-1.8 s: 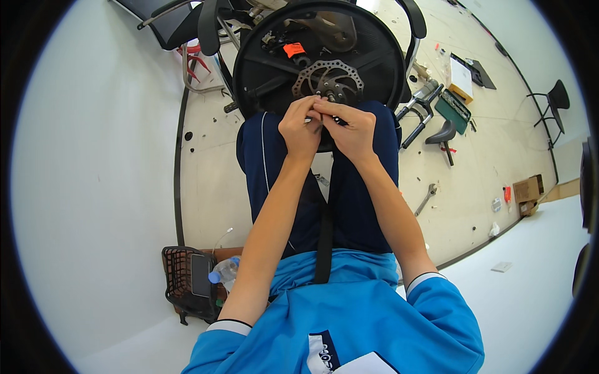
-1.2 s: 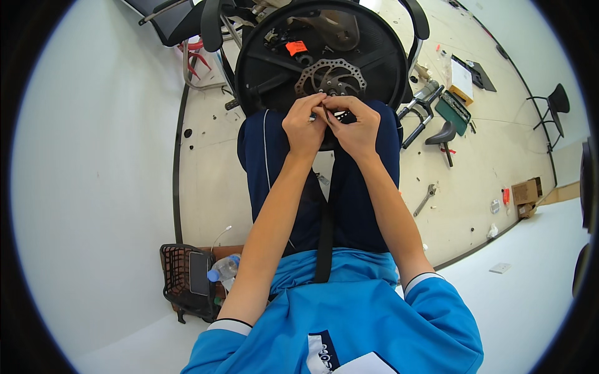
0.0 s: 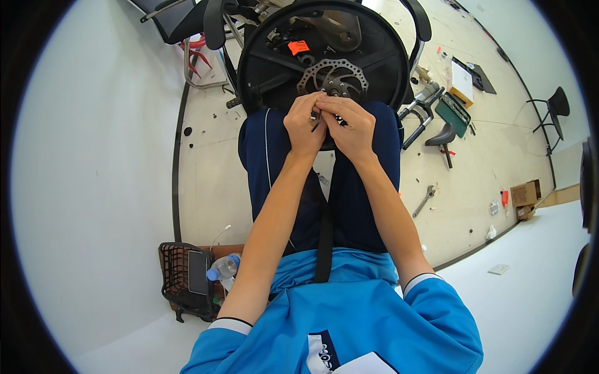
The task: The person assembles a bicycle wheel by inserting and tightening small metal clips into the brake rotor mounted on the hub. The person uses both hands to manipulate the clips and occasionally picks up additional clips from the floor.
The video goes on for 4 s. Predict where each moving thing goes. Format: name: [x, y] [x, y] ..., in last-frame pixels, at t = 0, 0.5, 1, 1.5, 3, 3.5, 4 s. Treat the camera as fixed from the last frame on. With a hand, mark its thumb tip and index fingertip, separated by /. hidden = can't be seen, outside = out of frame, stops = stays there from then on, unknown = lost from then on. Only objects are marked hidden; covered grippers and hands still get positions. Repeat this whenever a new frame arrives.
long black hex key: [317, 124] [327, 121] [335, 105] [326, 82] [326, 74] [331, 67] [328, 76]
left hand: [321, 108]/[323, 93] [311, 132]/[310, 125] [329, 115]/[327, 108] [325, 97]/[319, 97] [327, 93]/[320, 96] [312, 66]/[308, 67] [317, 51]/[312, 68]
right hand: [323, 110]/[321, 102] [332, 109]/[331, 103] [348, 98]/[345, 92] [340, 62]/[334, 59] [333, 74]/[329, 55] [336, 78]/[336, 55] [335, 75]/[342, 57]

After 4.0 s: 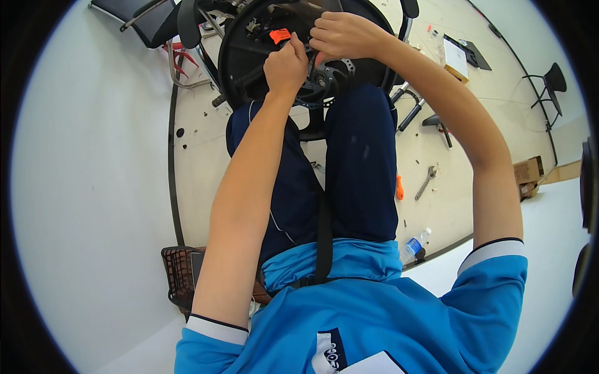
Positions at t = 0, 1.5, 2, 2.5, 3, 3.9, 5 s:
black bicycle wheel with brake rotor: [313, 64] [317, 61] [327, 59] [322, 65] stops
long black hex key: [313, 62] [339, 51] [371, 61] [364, 72] [362, 67] [361, 72] [341, 159]
small metal bolt: hidden hidden hidden hidden [312, 29] [315, 41] hidden
left hand: [299, 37]/[296, 56] [294, 73]/[314, 82] [324, 42]/[324, 61] [326, 51]/[312, 65] [328, 66]/[314, 80] [309, 42]/[311, 41] [331, 183]/[329, 176]
right hand: [320, 60]/[326, 41] [332, 65]/[353, 46] [354, 66]/[382, 73] [347, 78]/[379, 85] [351, 67]/[360, 66] [345, 71]/[361, 74] [329, 159]/[318, 173]

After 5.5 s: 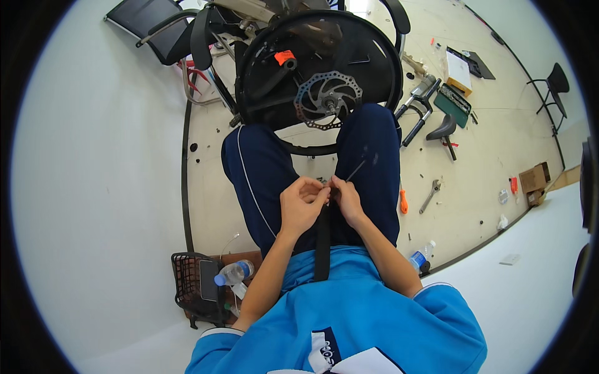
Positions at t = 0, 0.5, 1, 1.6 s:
long black hex key: [351, 176] [356, 177] [362, 182] [362, 180]
right hand: [335, 174]/[322, 190] [337, 174]/[337, 187] stops

